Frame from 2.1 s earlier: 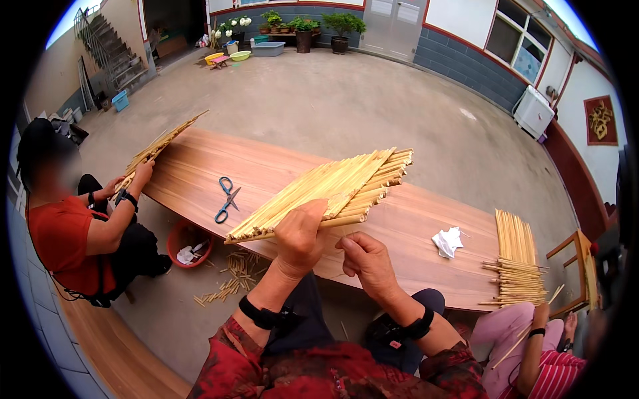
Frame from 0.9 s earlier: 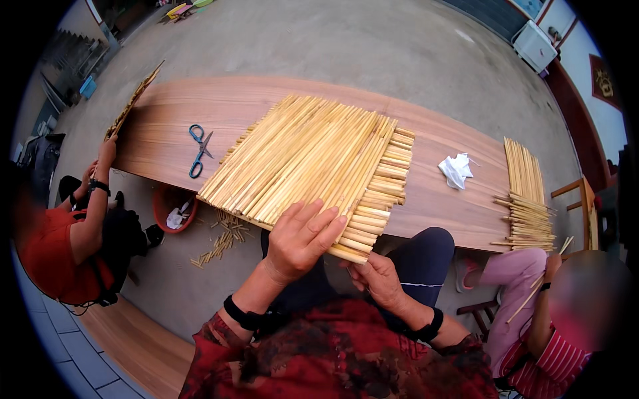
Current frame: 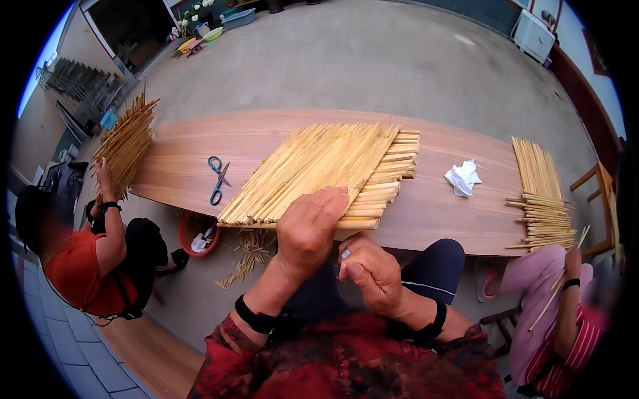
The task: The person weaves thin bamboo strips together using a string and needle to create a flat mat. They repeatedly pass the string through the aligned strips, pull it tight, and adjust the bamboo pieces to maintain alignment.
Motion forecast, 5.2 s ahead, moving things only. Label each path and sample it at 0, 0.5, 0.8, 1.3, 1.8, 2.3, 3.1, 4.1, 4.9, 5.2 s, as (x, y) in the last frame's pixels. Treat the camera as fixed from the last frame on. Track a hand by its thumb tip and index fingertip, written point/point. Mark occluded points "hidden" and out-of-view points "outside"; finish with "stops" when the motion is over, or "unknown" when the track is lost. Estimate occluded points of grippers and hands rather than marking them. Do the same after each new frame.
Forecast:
bamboo strip mat: (324, 175) (315, 138) (305, 109) (285, 111) (281, 106) (282, 102) (336, 116) (301, 166) (290, 172) (290, 165)
thin white string: (429, 288) (365, 238) (316, 157) (295, 176) (253, 128) (247, 123) (301, 157) hidden hidden hidden
metal sewing needle: (363, 236) (365, 203) (365, 181) (285, 125) (258, 130) (249, 122) hidden hidden hidden hidden
left hand: (334, 210)/(344, 194) (298, 161)/(292, 137) (265, 124)/(253, 109) (246, 139)/(242, 117) (246, 136)/(244, 119) (245, 133)/(243, 115) (300, 169)/(293, 147) (318, 218)/(306, 202) (311, 236)/(305, 217) (299, 224)/(290, 209)
right hand: (346, 268)/(342, 275) (426, 190)/(418, 180) (371, 179)/(358, 166) (297, 138)/(287, 132) (274, 139)/(273, 127) (265, 134)/(263, 123) (317, 166)/(313, 158) (347, 237)/(347, 237) (336, 239)/(330, 213) (322, 230)/(311, 207)

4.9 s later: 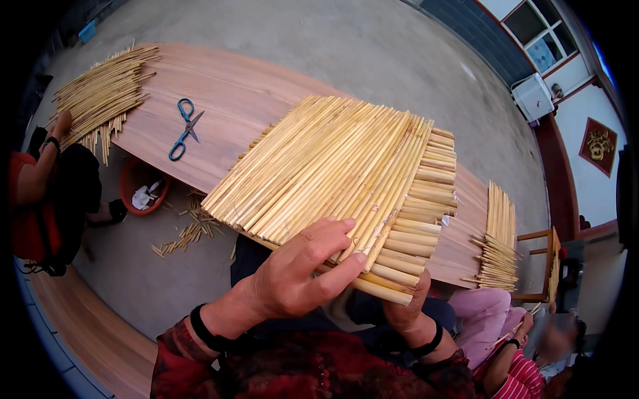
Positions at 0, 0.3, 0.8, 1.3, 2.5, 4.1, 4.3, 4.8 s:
bamboo strip mat: (339, 185) (354, 183) (368, 176) (382, 168) (327, 86) (373, 105) (376, 130) (358, 160)
thin white string: hidden hidden (341, 271) (345, 273) (261, 130) (314, 176) hidden hidden
left hand: (347, 269)/(360, 257) (338, 255)/(354, 249) unknown
right hand: (370, 274)/(370, 245) (358, 263)/(355, 237) (356, 250)/(357, 230) (361, 247)/(358, 227) (284, 155)/(281, 133) (328, 189)/(321, 172) (349, 214)/(340, 203) (369, 252)/(358, 241)

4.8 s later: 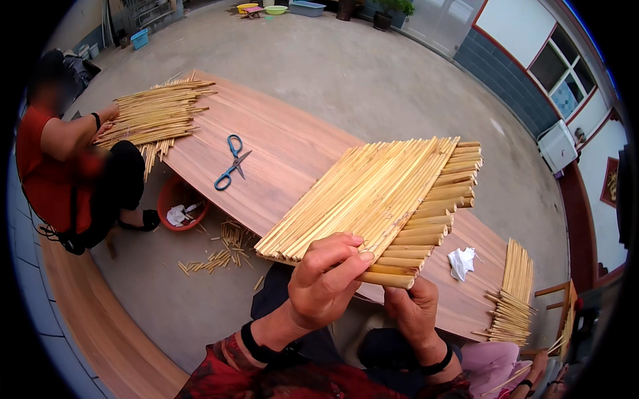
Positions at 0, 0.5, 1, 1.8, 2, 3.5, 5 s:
bamboo strip mat: (379, 202) (377, 208) (378, 212) (369, 209) (372, 210) (395, 188) (395, 203)
thin white string: hidden hidden hidden (348, 298) (346, 298) (336, 279) (337, 279)
left hand: (363, 265)/(371, 255) (366, 270)/(371, 262) (362, 274)/(367, 265) (344, 274)/(349, 261) (342, 270)/(347, 258) (323, 252)/(312, 233) (328, 242)/(332, 227)
right hand: (383, 287)/(375, 277) (384, 285)/(379, 283) (383, 291)/(376, 276) (370, 285)/(359, 269) (369, 277)/(357, 275) (344, 261)/(343, 245) (354, 254)/(356, 242)

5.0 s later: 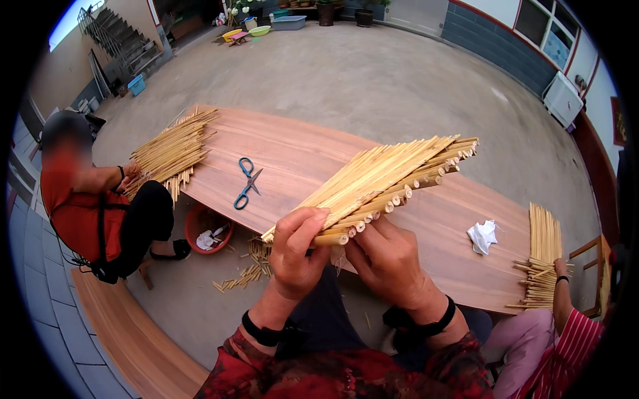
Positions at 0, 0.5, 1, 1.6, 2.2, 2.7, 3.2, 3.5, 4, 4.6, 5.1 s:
bamboo strip mat: (377, 185) (327, 156) (331, 152) (328, 140) (329, 141) (348, 149) (365, 210) (361, 216) (360, 217) (358, 219) (356, 221)
thin white string: (337, 261) (342, 257) (298, 197) (285, 177) (287, 178) (315, 205) hidden hidden hidden hidden hidden
metal sewing needle: hidden (365, 220) (304, 188) (288, 176) (290, 180) hidden hidden hidden hidden hidden hidden
left hand: (327, 231)/(321, 214) (283, 196)/(259, 178) (280, 196)/(257, 174) (266, 183)/(249, 169) (271, 187)/(253, 170) (303, 215)/(279, 193) (357, 265)/(355, 255) (368, 282)/(366, 274) (357, 276)/(357, 272) unknown
right hand: (350, 237)/(347, 225) (373, 233)/(378, 237) (320, 202)/(320, 194) (302, 190)/(303, 184) (302, 192)/(302, 184) (333, 216)/(334, 209) (397, 288)/(388, 274) (404, 299)/(395, 280) (395, 301)/(395, 284) (388, 299)/(387, 278) (391, 289)/(386, 268)

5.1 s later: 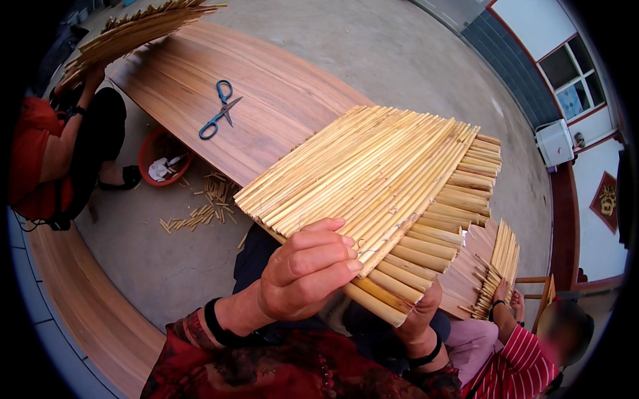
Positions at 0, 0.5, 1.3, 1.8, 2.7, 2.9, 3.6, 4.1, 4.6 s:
bamboo strip mat: (375, 198) (373, 196) (380, 182) (374, 179) (314, 198) (311, 196) stops
left hand: (347, 261)/(351, 267) (347, 261)/(352, 264) (352, 254)/(365, 248) (349, 251)/(365, 250) (290, 272)/(298, 273) (289, 275)/(297, 276) (295, 280)/(301, 277) (291, 279)/(300, 275) (290, 287)/(302, 276)
right hand: (384, 283)/(383, 257) (378, 275)/(384, 241) (383, 257)/(370, 247) (387, 235)/(368, 226) (318, 271)/(323, 267) (317, 272)/(322, 268) (311, 275)/(315, 273) (368, 239)/(363, 249) (373, 259)/(373, 232)

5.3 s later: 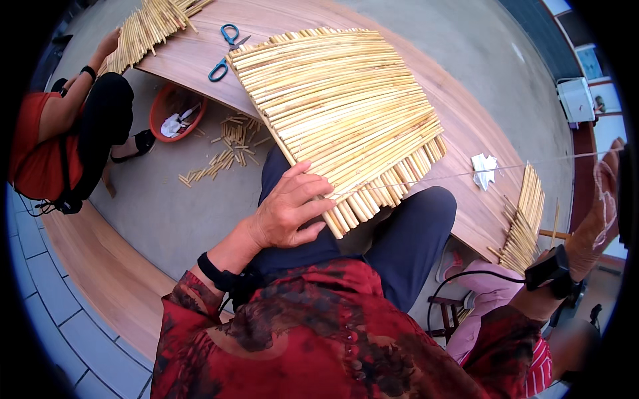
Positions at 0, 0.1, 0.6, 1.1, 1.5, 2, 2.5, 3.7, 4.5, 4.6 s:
bamboo strip mat: (334, 118) (340, 116) (344, 114) (342, 109) (393, 28) (356, 29) (362, 6) (367, 29) (503, 61) (507, 61)
thin white string: (447, 173) (457, 171) (351, 192) (390, 170) (465, 48) (430, 50) (450, 33) (433, 67) (582, 109) (581, 110)
metal sewing needle: hidden hidden (370, 198) (377, 217) hidden hidden hidden hidden hidden hidden
left hand: (318, 218)/(334, 204) (322, 214)/(336, 196) (299, 189)/(299, 173) (333, 165)/(352, 155) (426, 96)/(431, 75) (436, 61)/(430, 60) (439, 56)/(438, 51) (428, 77)/(426, 72) (479, 101)/(494, 76) (491, 137)/(508, 118)

